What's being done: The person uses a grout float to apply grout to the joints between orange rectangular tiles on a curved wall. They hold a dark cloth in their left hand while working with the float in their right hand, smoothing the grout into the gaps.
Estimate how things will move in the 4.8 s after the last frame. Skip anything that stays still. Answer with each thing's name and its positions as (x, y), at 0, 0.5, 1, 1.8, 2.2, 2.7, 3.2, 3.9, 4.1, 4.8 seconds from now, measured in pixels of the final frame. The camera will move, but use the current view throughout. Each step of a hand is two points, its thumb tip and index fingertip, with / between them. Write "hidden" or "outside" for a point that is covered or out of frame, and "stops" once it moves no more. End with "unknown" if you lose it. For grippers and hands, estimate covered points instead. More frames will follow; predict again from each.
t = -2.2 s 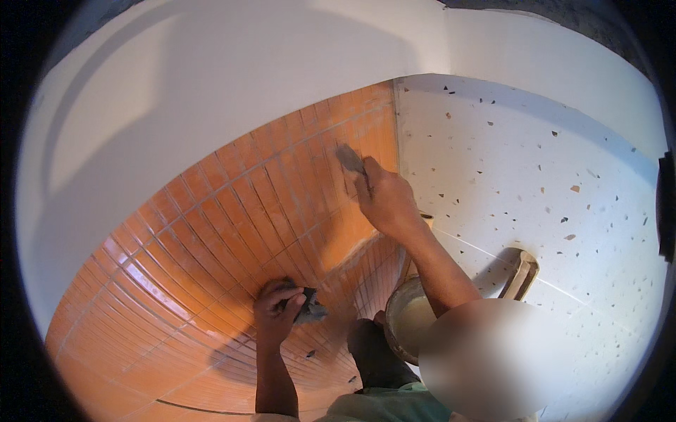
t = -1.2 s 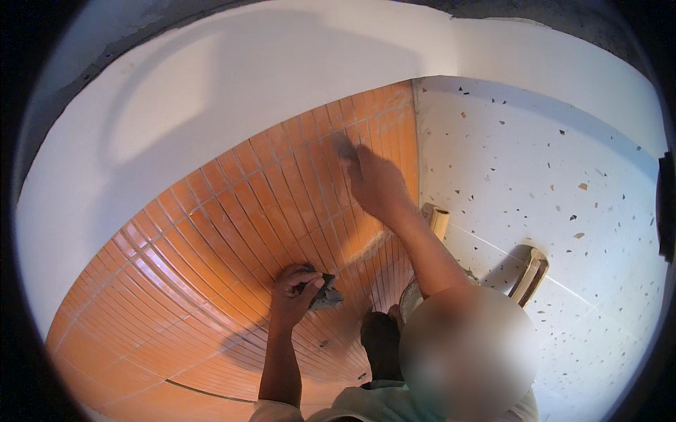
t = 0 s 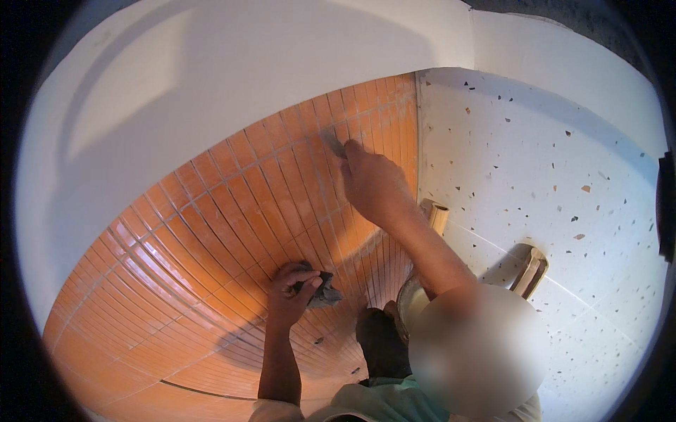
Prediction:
metal putty knife with dark handle: (336, 146) (335, 146) (337, 163) (338, 126) (332, 120) (336, 135) (332, 113) (386, 114) stops
left hand: (319, 282)/(315, 275) (312, 283)/(310, 276) (311, 288)/(307, 280) stops
right hand: (348, 165)/(354, 159) (330, 160)/(339, 165) (334, 171)/(345, 174) (350, 137)/(358, 132) (343, 138)/(352, 132) (346, 147)/(354, 142) (327, 119)/(339, 119) (384, 124)/(393, 132) (386, 123)/(395, 127) (386, 131)/(394, 129)

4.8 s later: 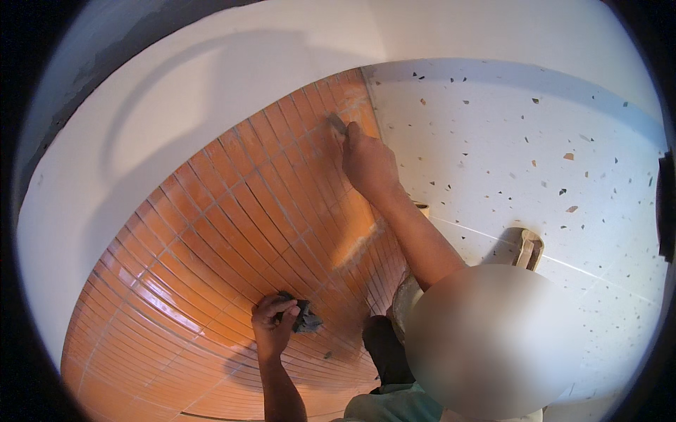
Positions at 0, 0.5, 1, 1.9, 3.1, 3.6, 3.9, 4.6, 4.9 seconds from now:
metal putty knife with dark handle: (338, 127) (352, 118) (351, 120) (358, 124) (365, 96) (359, 104) (360, 98) (318, 278) (319, 298)
dark gray cloth: (302, 315) (302, 315) (304, 318) (304, 316) (301, 316) (303, 317) (303, 317) (324, 302) (339, 299)
left hand: (297, 311)/(292, 304) (297, 312)/(291, 304) (298, 312)/(292, 304) (298, 312)/(293, 306) (296, 310)/(291, 304) (296, 312)/(292, 307) (296, 311)/(293, 305) (317, 312)/(316, 291) (299, 312)/(315, 301)
right hand: (344, 143)/(353, 139) (348, 133)/(359, 135) (349, 134)/(358, 131) (360, 134)/(369, 136) (357, 103)/(363, 110) (360, 122)/(368, 120) (358, 110)/(366, 110) (340, 295)/(329, 276) (331, 336)/(319, 304)

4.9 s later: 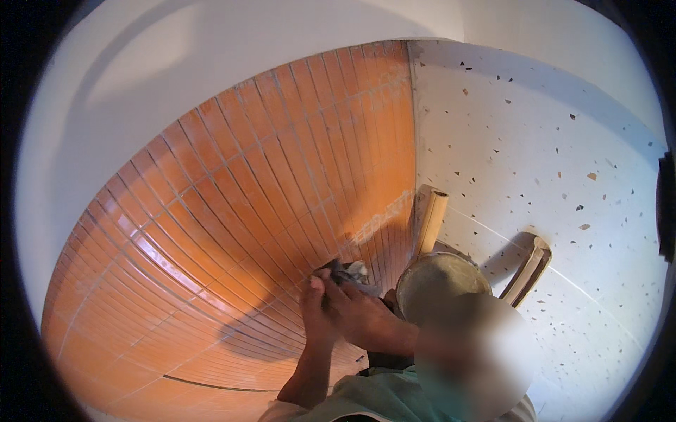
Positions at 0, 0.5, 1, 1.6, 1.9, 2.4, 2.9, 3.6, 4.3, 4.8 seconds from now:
metal putty knife with dark handle: (330, 270) (296, 322) (308, 327) (297, 330) (300, 327) (323, 318) (309, 323) (311, 320) (308, 325) (312, 330)
dark gray cloth: (351, 274) (332, 296) (317, 113) (343, 102) (329, 113) (268, 143) (341, 160) (353, 146) (387, 83) (360, 86)
left hand: (308, 283)/(324, 273) (261, 306)/(287, 298) (287, 308)/(306, 301) (281, 304)/(290, 299) (286, 302)/(294, 298) (317, 294)/(320, 289) (301, 298)/(305, 297) (304, 296)/(306, 295) (303, 302)/(305, 302) (302, 304)/(306, 306)
right hand: (337, 311)/(330, 276) (342, 286)/(336, 267) (283, 136)/(271, 101) (302, 117)/(304, 77) (286, 133)/(289, 86) (232, 166)/(221, 126) (324, 186)/(323, 143) (350, 149)/(355, 114) (371, 89)/(383, 55) (357, 91)/(356, 55)

